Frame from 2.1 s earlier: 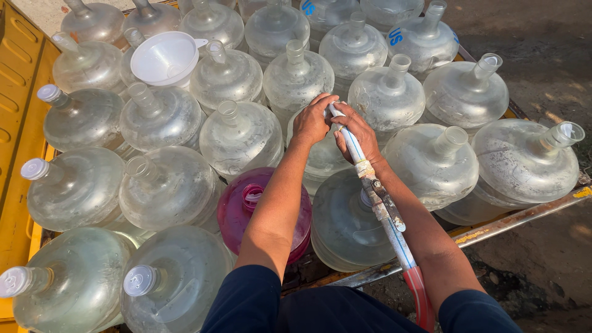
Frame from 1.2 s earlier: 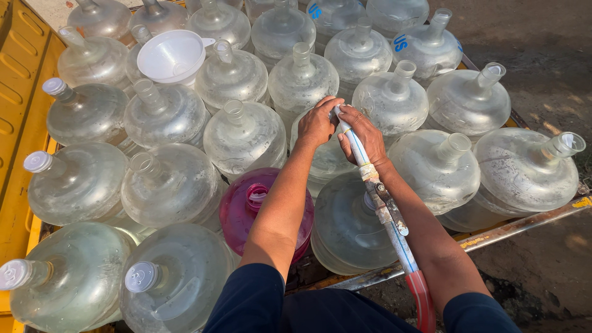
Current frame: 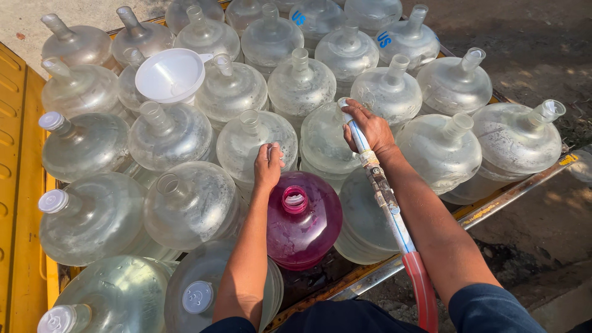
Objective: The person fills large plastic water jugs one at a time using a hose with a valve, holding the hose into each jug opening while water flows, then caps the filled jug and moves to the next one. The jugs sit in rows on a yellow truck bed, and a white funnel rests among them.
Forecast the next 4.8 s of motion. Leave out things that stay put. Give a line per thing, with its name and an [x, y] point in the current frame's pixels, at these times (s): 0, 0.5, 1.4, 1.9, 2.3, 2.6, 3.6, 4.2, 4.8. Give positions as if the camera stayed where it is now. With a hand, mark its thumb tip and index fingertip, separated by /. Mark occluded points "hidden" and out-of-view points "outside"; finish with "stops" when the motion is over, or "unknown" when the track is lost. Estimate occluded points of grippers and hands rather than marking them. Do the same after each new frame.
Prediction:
white and red hose with valve: [377, 179] [386, 183] [386, 182] [386, 181] [341, 183] [315, 180] [304, 203] [313, 214] [305, 200]
white plastic jug cap: [270, 154] [282, 160] [276, 151] [276, 151] [190, 139] [170, 130] hidden [344, 108] [344, 108]
left hand: [276, 144]/[277, 147] [274, 147]/[282, 150] [283, 146]/[285, 148] [282, 145]/[285, 147] [197, 129]/[203, 130] [175, 120]/[181, 121] [355, 111]/[341, 104] [352, 127]/[353, 95] [258, 132]/[251, 111]
right hand: [346, 127]/[345, 109] [355, 130]/[354, 112] [354, 130]/[353, 110] [353, 130]/[353, 111] [288, 121]/[279, 100] [259, 131]/[248, 113] [254, 151]/[248, 135] [254, 147]/[249, 132] [256, 145]/[254, 129]

